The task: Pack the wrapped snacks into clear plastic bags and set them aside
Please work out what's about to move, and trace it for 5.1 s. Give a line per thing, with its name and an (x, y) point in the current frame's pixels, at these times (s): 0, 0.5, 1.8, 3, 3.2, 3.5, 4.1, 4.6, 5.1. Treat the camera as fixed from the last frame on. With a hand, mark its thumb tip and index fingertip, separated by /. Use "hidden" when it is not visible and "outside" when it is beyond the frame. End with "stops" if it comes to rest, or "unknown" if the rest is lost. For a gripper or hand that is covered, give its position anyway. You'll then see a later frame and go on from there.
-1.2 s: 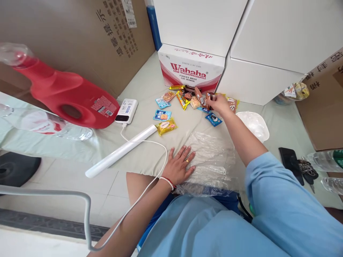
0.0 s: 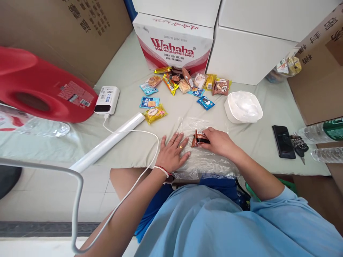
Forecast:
clear plastic bag: (206, 157) (206, 157) (204, 136) (193, 151) (192, 151) (198, 150) (211, 144) (205, 142) (199, 137)
brown and black snack packet: (200, 140) (201, 144) (207, 145) (201, 144) (199, 145) (198, 146) (206, 142) (199, 138) (197, 136)
left hand: (189, 153)/(189, 138) (189, 152)/(189, 138) (175, 136)/(172, 128) (170, 142)/(174, 140) (174, 136)/(168, 133) (186, 154)/(189, 151) (206, 147)/(212, 142) (209, 153)/(212, 146) (193, 139)/(192, 134)
right hand: (201, 146)/(201, 137) (204, 150)/(204, 142) (230, 134)/(227, 130) (207, 158)/(198, 150) (205, 159)/(197, 151) (200, 155)/(194, 150) (217, 139)/(210, 136) (214, 138)/(212, 139) (203, 138)/(200, 134)

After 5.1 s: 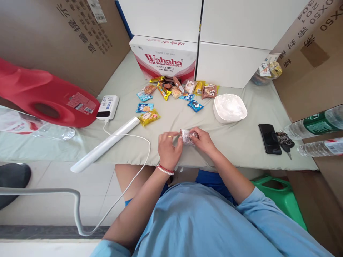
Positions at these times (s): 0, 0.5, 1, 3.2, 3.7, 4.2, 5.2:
clear plastic bag: hidden hidden hidden hidden (229, 111) (228, 117) (202, 147)
left hand: (181, 138)/(181, 134) (192, 145)/(195, 140) (197, 158)/(197, 158) (192, 143)/(201, 144) unknown
right hand: (191, 137)/(189, 134) (197, 133)/(194, 135) (198, 141)/(199, 135) (253, 94)/(251, 97) (227, 113)/(228, 112) (231, 123)/(234, 125) (211, 148)/(211, 152)

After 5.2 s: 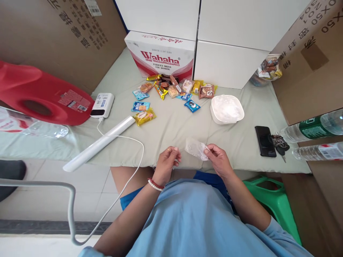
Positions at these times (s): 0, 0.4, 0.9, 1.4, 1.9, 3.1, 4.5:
clear plastic bag: (196, 148) (194, 136) (193, 149) (196, 141) (195, 144) (188, 146) (186, 150)
left hand: (180, 147)/(180, 153) (188, 150)/(182, 150) (187, 149)/(184, 153) (170, 146)/(165, 150) (184, 151)/(180, 149) (183, 147)/(180, 147) (156, 147)/(150, 140)
right hand: (205, 150)/(205, 154) (208, 148)/(210, 150) (192, 158)/(194, 157) (214, 145)/(217, 148) (212, 143)/(211, 142) (195, 150)/(198, 137) (212, 150)/(212, 141)

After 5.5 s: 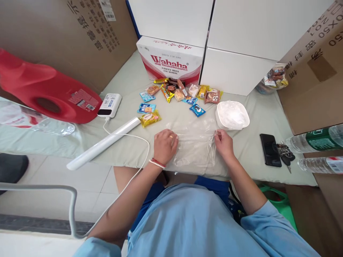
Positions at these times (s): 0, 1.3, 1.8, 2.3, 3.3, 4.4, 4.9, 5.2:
dark blue snack packet: (197, 110) (191, 146) stops
brown and black snack packet: (213, 96) (213, 96) (208, 97) (198, 100) (171, 108) (194, 142) (195, 136) (193, 141)
left hand: (177, 138)/(177, 136) (179, 150)/(178, 136) stops
right hand: (215, 134)/(214, 132) (189, 142)/(188, 143) (207, 101)/(210, 95) unknown

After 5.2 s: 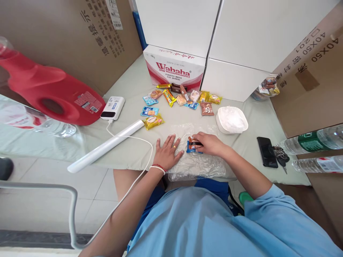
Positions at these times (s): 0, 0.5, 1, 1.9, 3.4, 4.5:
clear plastic bag: (197, 157) (197, 157) (197, 157) (191, 139) (189, 147) (200, 145)
brown and black snack packet: (195, 143) (189, 146) (193, 147) (193, 147) (188, 148) (195, 145)
left hand: (182, 151)/(181, 139) (182, 151)/(180, 139) (177, 165)/(178, 148) (169, 137)/(166, 133) (177, 141)/(174, 140) (193, 153)/(198, 148)
right hand: (198, 149)/(193, 139) (193, 150)/(190, 143) (204, 163)/(201, 148) (213, 135)/(210, 133) (194, 154)/(186, 152) (208, 137)/(213, 130)

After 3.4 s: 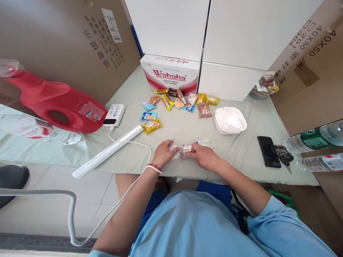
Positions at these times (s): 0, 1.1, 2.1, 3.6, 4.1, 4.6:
clear plastic bag: (188, 150) (200, 147) (186, 146) (224, 140) (264, 111) (255, 105)
dark blue snack packet: hidden hidden (185, 147) (223, 142) (265, 111) (255, 105)
brown and black snack packet: (186, 151) (193, 147) (187, 146) hidden (258, 114) hidden
left hand: (175, 144)/(172, 143) (191, 155)/(196, 150) (187, 149)/(185, 148) (208, 147)/(206, 145) unknown
right hand: (192, 156)/(184, 155) (206, 139)/(211, 131) (190, 143)/(187, 143) (225, 146)/(222, 142) (269, 110)/(270, 113) (259, 102)/(259, 102)

